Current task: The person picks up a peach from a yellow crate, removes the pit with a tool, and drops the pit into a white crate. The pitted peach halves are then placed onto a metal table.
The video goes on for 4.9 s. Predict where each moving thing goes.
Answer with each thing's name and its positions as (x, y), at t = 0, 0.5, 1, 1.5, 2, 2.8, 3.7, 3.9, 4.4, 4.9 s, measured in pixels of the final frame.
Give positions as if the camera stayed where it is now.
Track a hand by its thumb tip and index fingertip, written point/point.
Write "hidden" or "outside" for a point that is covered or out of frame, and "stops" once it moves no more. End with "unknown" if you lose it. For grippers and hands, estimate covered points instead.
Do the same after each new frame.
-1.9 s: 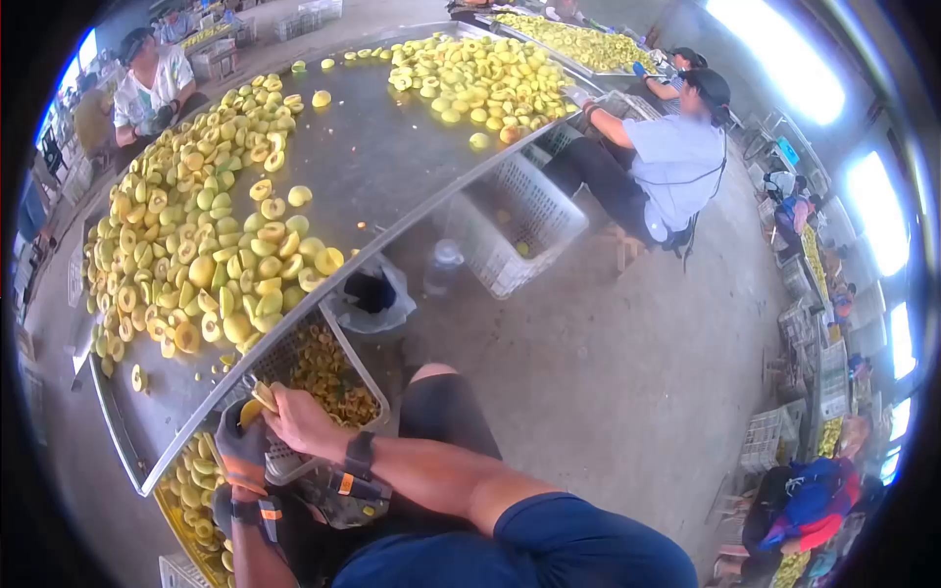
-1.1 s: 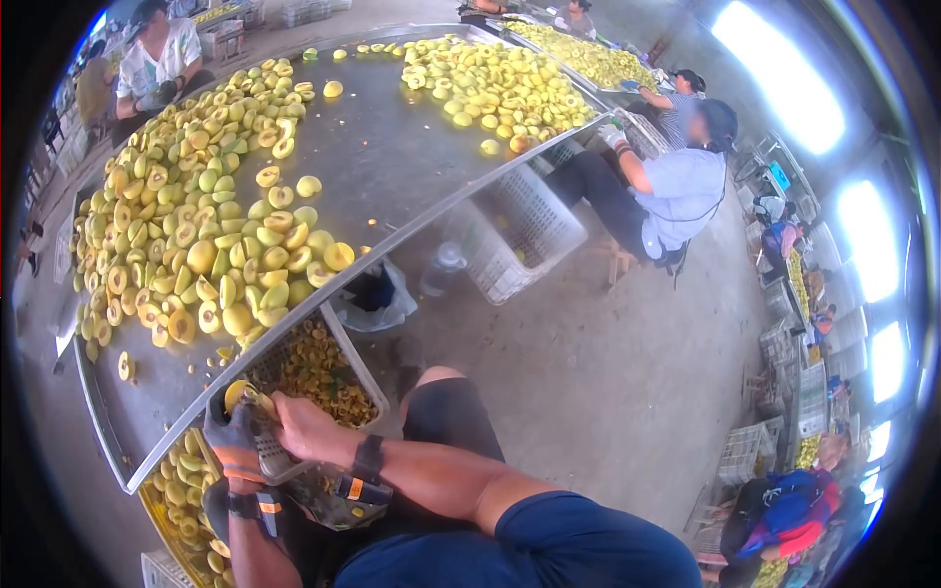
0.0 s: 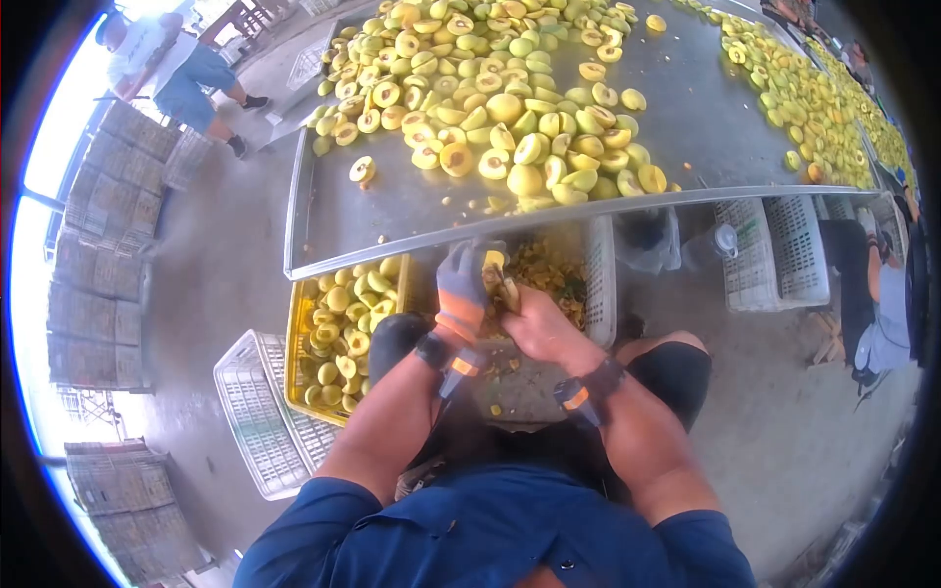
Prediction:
pitting tool with a wooden handle: (507, 290) (502, 298) (496, 312) (488, 318) (531, 321) (520, 284) (506, 250) (521, 261) (522, 276) (514, 283)
yellow peach half: (493, 266) (491, 277) (494, 285) (424, 275) hidden hidden hidden hidden hidden hidden
yellow peach half: (362, 171) (362, 171) (362, 171) (362, 171) (362, 171) (362, 171) (468, 240) (486, 262) (484, 260) (494, 261)
left hand: (487, 255)/(487, 239) (479, 244)/(485, 242) (488, 263)/(489, 252) (412, 273)/(397, 243) (330, 390)/(336, 385) (291, 212)/(291, 206) (467, 252)/(460, 226) (489, 272)/(478, 252) (494, 268)/(480, 250) (499, 269)/(485, 254)
right hand: (502, 312)/(497, 302) (502, 319)/(502, 311) (487, 339)/(488, 345) (499, 348)/(508, 354) (530, 344)/(541, 344) (514, 307)/(526, 308) (486, 262)/(495, 257) (499, 272)/(512, 264) (515, 301)/(521, 288) (507, 311)/(512, 298)

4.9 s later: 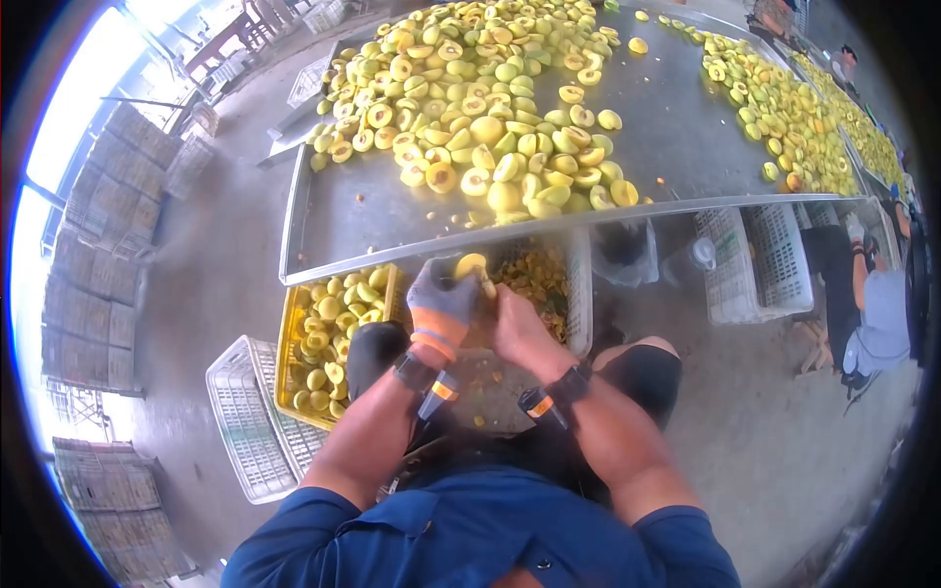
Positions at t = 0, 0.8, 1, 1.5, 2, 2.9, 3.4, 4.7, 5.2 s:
pitting tool with a wooden handle: (488, 288) (471, 312) (479, 304) (474, 319) (465, 307) (492, 277) (487, 281) (517, 265) (511, 286)
yellow peach half: (470, 269) (453, 275) (418, 270) hidden hidden hidden hidden hidden hidden
yellow peach half: (413, 175) (413, 175) (413, 175) (413, 175) (412, 179) (466, 255) (468, 260) (486, 273) (477, 263)
left hand: (474, 275)/(462, 261) (446, 260)/(447, 249) (403, 251)/(408, 243) (316, 322)/(306, 323) (409, 176)/(404, 170) (472, 266)/(462, 243) (471, 269)/(461, 251) (483, 285)/(481, 264) (481, 270)/(470, 246)
right hand: (482, 313)/(487, 303) (465, 341)/(466, 343) (473, 329)/(477, 335) (470, 339)/(481, 342) (459, 325)/(471, 323) (492, 300)/(501, 291) (484, 307)/(492, 296) (505, 276)/(512, 278) (507, 306)/(510, 294)

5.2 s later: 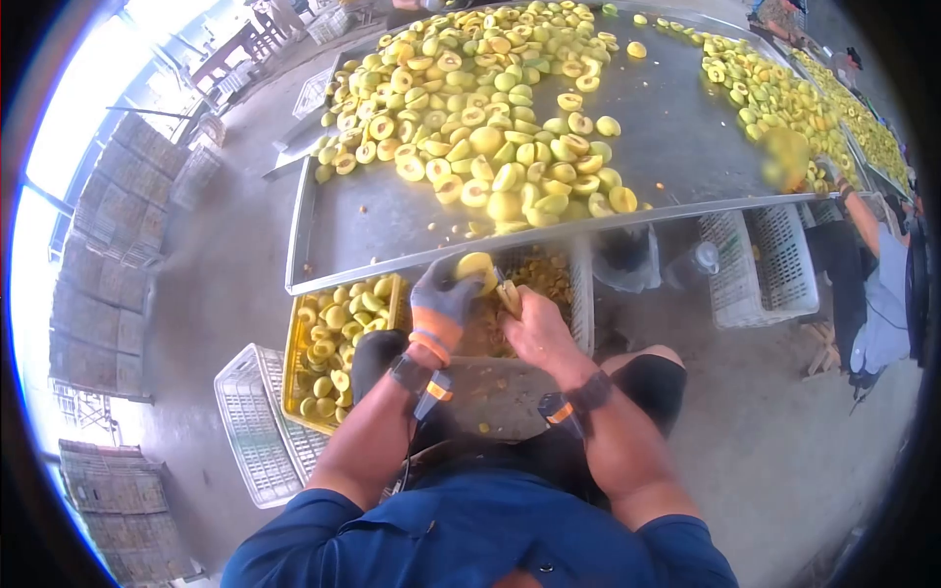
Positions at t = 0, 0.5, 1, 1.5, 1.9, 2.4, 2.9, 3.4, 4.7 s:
pitting tool with a wooden handle: (509, 294) (491, 293) (477, 316) (473, 321) (487, 317) (484, 334) (459, 327) (474, 283) (475, 303)
yellow peach half: (475, 272) (474, 276) (466, 290) (473, 290) (376, 295) hidden hidden hidden hidden
yellow peach half: (410, 168) (410, 168) (410, 168) (410, 168) (410, 168) (410, 168) (410, 168) (425, 204) (461, 283)
left hand: (479, 279)/(468, 255) (472, 287)/(464, 263) (462, 286)/(459, 256) (480, 287)/(473, 257) (374, 283)/(371, 266) (281, 318)/(292, 320) (372, 173)/(365, 153) (425, 206)/(421, 193) (452, 275)/(450, 254)
right hand: (504, 314)/(508, 302) (490, 323)/(492, 313) (473, 335)/(468, 330) (467, 350)/(471, 351) (481, 341)/(492, 350) (487, 352)/(498, 344) (461, 341)/(471, 331) (472, 302)/(481, 291) (465, 326)/(471, 337)

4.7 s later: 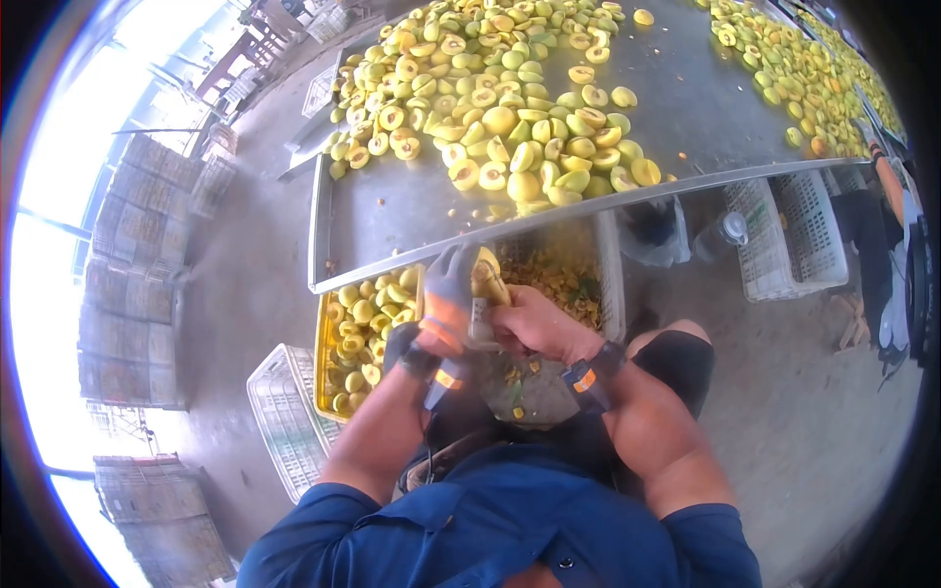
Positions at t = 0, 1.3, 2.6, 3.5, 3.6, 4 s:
pitting tool with a wooden handle: (498, 291) (515, 297) (517, 250) (495, 315) stops
yellow peach half: (484, 270) (418, 279) hidden hidden hidden hidden
orange-yellow peach half: (465, 173) (465, 173) (486, 218) (491, 286) (490, 287) (435, 274)
left hand: (474, 263)/(470, 241) (396, 269)/(401, 245) (488, 222)/(482, 209) (487, 282)/(495, 255) (488, 284)/(495, 260) (416, 249)/(425, 243)
right hand: (490, 316)/(497, 326) (510, 325)/(516, 334) (512, 266)/(521, 259) (487, 341)/(494, 349) (486, 344)/(494, 349) (497, 340)/(500, 346)

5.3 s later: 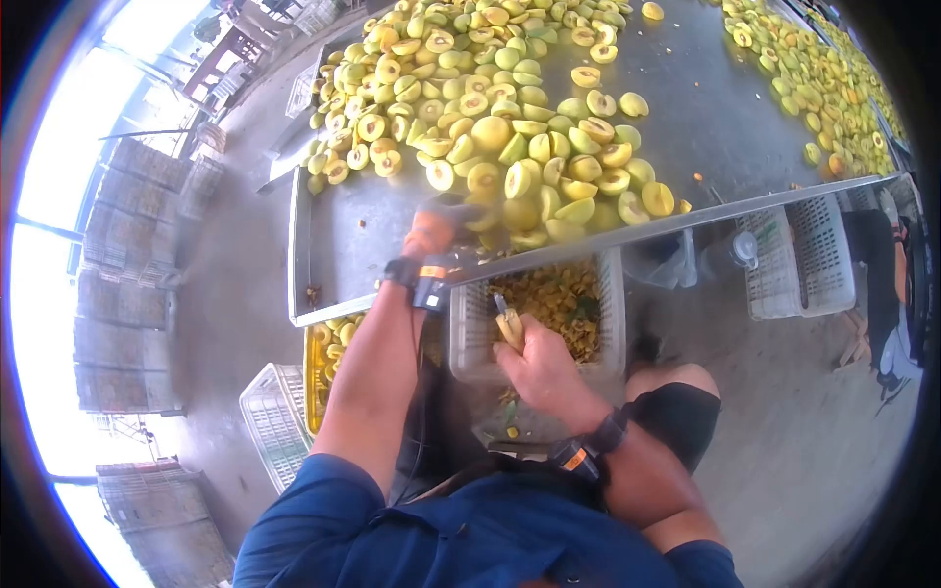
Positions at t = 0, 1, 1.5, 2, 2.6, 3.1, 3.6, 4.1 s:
pitting tool with a wooden handle: (509, 325) (527, 349) (513, 357) (501, 389) (522, 347) (511, 349) (534, 326) (514, 343)
yellow peach half: (479, 218) (487, 314) (500, 323) (496, 347) hidden hidden hidden hidden
yellow peach half: (520, 213) (520, 213) (520, 213) (520, 213) (520, 213) (520, 213) (498, 253) (467, 308)
left hand: (480, 208)/(478, 203) (487, 333)/(478, 295) (487, 330)/(481, 309) (500, 337)/(504, 310) (349, 317)/(360, 317) (321, 287)/(310, 280) (521, 212)/(495, 188) (469, 301)/(485, 277)
right hand: (499, 346)/(509, 338) (520, 373)/(530, 359) (506, 383)/(504, 362) (489, 416)/(489, 419) (512, 369)/(522, 379) (503, 373)/(510, 365) (518, 348)/(522, 342) (507, 367)/(513, 353)

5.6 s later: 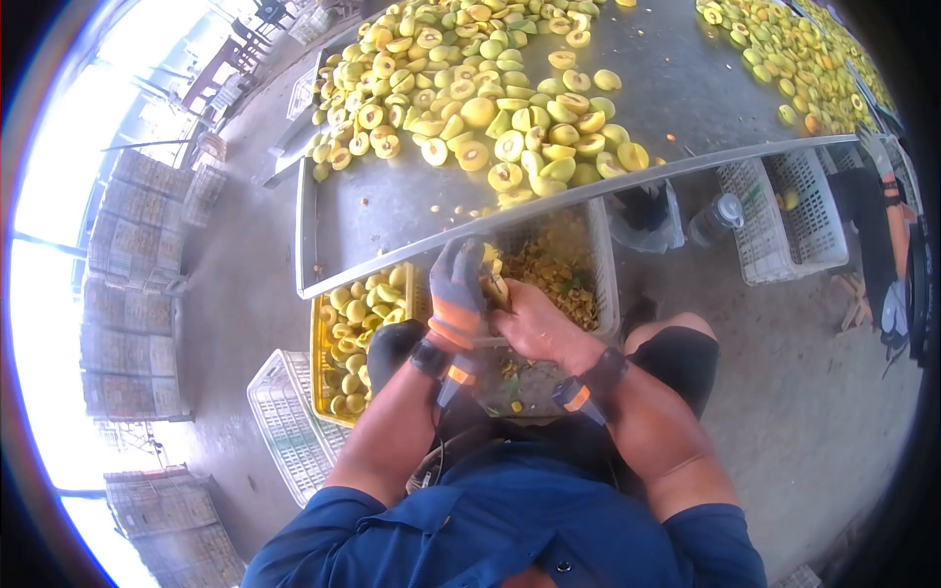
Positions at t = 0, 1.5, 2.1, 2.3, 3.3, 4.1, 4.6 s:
pitting tool with a wooden handle: (498, 290) (482, 306) (480, 302) (490, 290) (492, 288) (481, 311) (490, 301)
yellow peach half: (434, 150) (434, 150) (434, 150) (434, 151) (482, 261) (440, 266) hidden
left hand: (474, 248)/(484, 241) (374, 332)/(359, 310) (410, 157)/(399, 141) (439, 153)/(424, 139) (466, 252)/(475, 237) (430, 251)/(441, 237) (308, 284)/(300, 281)
right hand: (490, 310)/(482, 297) (475, 325)/(485, 329) (471, 321)/(478, 317) (481, 306)/(489, 305) (489, 313)/(484, 303) (482, 338)/(480, 342) (486, 323)/(496, 316)

